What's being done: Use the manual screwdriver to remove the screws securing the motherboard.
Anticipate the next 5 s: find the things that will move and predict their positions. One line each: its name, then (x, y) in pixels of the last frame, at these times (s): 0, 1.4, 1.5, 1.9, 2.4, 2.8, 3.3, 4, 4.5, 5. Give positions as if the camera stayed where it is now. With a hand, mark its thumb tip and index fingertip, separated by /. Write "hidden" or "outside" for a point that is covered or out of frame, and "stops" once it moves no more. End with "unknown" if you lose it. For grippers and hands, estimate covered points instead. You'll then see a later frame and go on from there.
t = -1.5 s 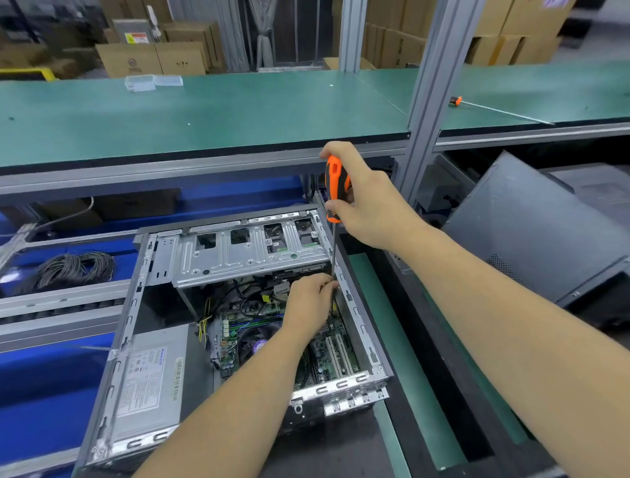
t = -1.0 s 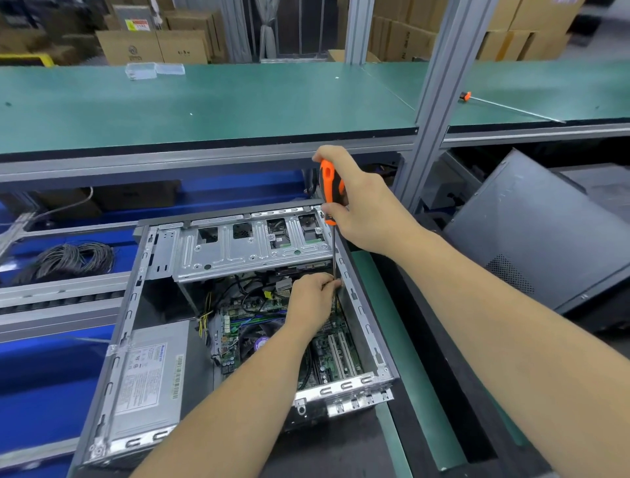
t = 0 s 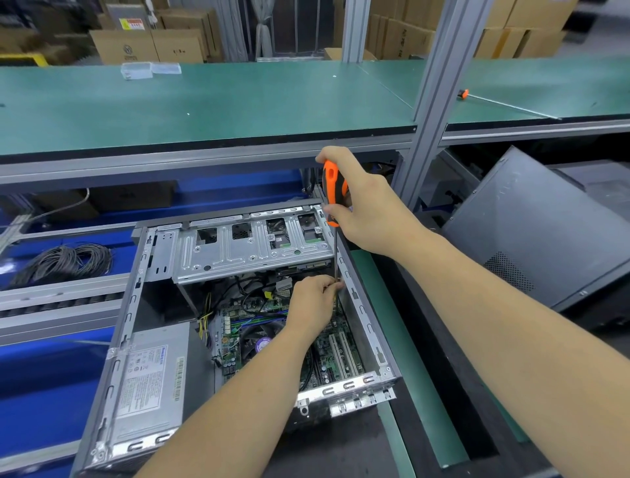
orange and black long screwdriver: (333, 204) (341, 216) (338, 221) (333, 222) (326, 223) (324, 225) (326, 215) (335, 208) (340, 116) (332, 107)
left hand: (334, 282)/(340, 288) (274, 286)/(286, 289) (271, 301)/(282, 306) (268, 328)/(269, 343) (276, 328)/(271, 344) (278, 327)/(272, 346) (278, 328)/(272, 346) (278, 326)/(273, 345) (268, 301)/(288, 311) (269, 290)/(287, 310)
right hand: (325, 206)/(318, 158) (321, 205)/(329, 185) (318, 200)/(329, 198) (314, 208)/(326, 196) (321, 218)/(320, 204) (299, 213)/(300, 193) (317, 211)/(311, 162) (330, 210)/(323, 156) (327, 108)/outside (315, 90)/outside

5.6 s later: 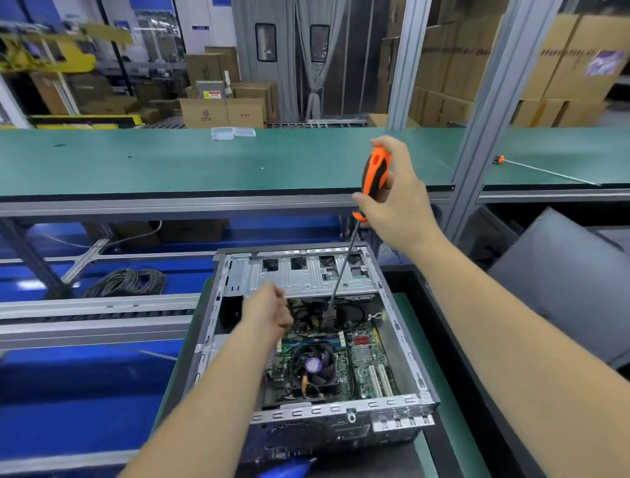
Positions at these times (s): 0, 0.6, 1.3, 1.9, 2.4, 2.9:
orange and black long screwdriver: (364, 200) (309, 253) (381, 208) (469, 306) (468, 261) (348, 216)
left hand: (277, 296)/(279, 297) (249, 315)/(235, 337) (319, 291)/(329, 297) (444, 318)/(454, 315) (436, 290)/(430, 289) (265, 327)/(261, 335)
right hand: (355, 196)/(371, 147) (297, 248)/(307, 204) (372, 192)/(378, 170) (464, 278)/(464, 292) (464, 242)/(460, 237) (343, 199)/(362, 164)

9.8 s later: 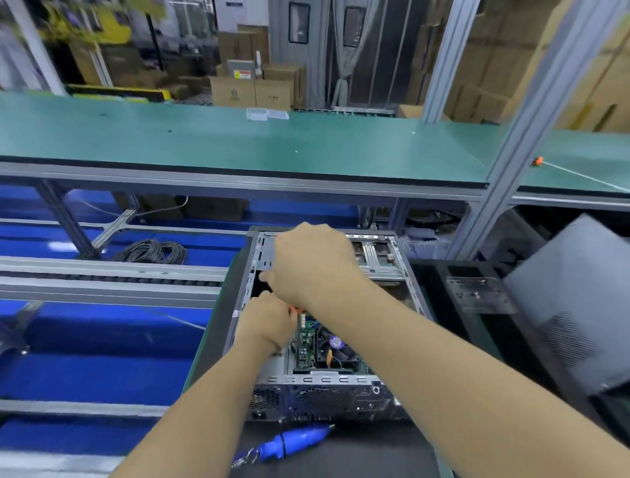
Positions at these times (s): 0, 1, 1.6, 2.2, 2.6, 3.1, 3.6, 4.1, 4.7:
orange and black long screwdriver: (294, 309) (293, 305) (294, 305) (300, 303) (295, 307) (296, 303) (302, 299) stops
right hand: (267, 263)/(290, 262) (257, 274)/(295, 272) (256, 290)/(287, 278) (273, 279)/(295, 278) (286, 297)/(282, 289) (266, 299)/(286, 279) (284, 283)/(295, 275) (271, 282)/(297, 270) (292, 288)/(288, 276)

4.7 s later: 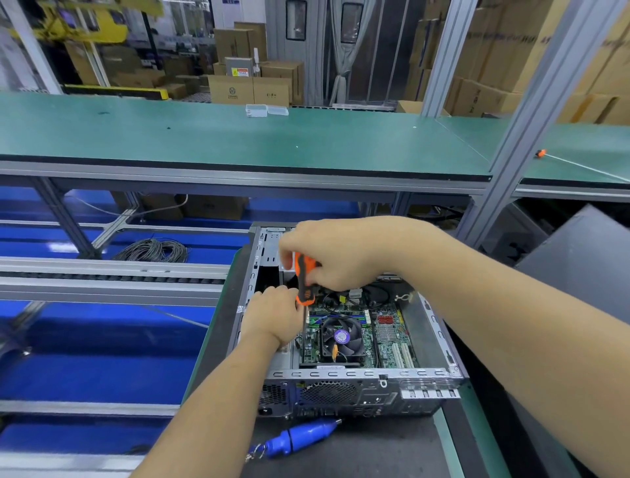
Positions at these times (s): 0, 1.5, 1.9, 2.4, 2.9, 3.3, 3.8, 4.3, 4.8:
orange and black long screwdriver: (305, 290) (308, 285) (303, 284) (306, 254) (368, 192) (435, 176) (443, 141) (435, 303) (426, 267)
open desktop computer case: (341, 319) (341, 319) (341, 319) (341, 319) (341, 319) (341, 319) (341, 319) (340, 315) (341, 302)
left hand: (299, 300)/(290, 312) (297, 299)/(289, 309) (297, 300)/(289, 307) (296, 302)/(290, 311) (308, 301)/(314, 299) (334, 300)/(347, 315) (303, 271)/(304, 255) (283, 277)/(277, 255) (305, 281)/(294, 254)
right hand: (298, 280)/(294, 268) (290, 267)/(292, 258) (292, 271)/(282, 240) (303, 252)/(295, 202) (367, 186)/(374, 131) (435, 168)/(456, 121) (428, 130)/(429, 98) (418, 300)/(429, 308) (409, 268)/(422, 271)

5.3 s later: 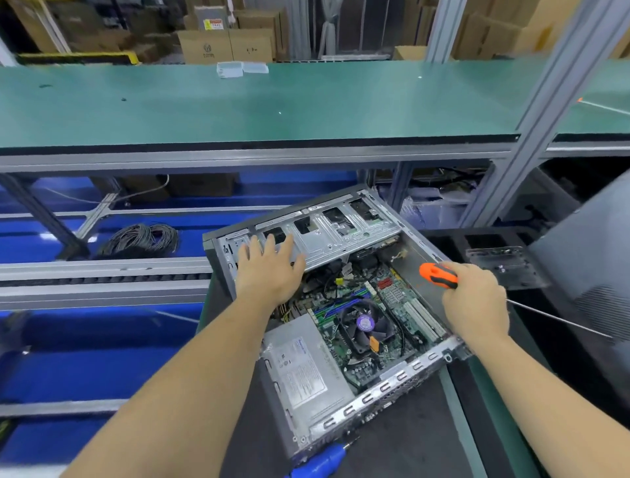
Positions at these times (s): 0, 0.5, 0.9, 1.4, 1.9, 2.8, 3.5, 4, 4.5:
orange and black long screwdriver: (463, 284) (426, 238) (416, 297) (404, 250) (430, 310) (419, 306) (419, 301) (413, 299) (435, 257)
open desktop computer case: (337, 310) (314, 304) (321, 300) (317, 297) (319, 301) (316, 317) (320, 310) (320, 309) (356, 305)
left hand: (301, 254)/(287, 233) (286, 265)/(262, 244) (291, 256)/(256, 232) (278, 283)/(235, 288) (251, 269)/(223, 252) (253, 274)/(228, 256) (275, 274)/(258, 249) (258, 258)/(241, 232) (275, 278)/(259, 247)
right hand: (460, 298)/(439, 274) (423, 257)/(406, 234) (410, 306)/(398, 269) (401, 262)/(384, 250) (428, 318)/(416, 302) (408, 314)/(396, 308) (414, 310)/(409, 287) (411, 306)/(406, 301) (433, 264)/(429, 244)

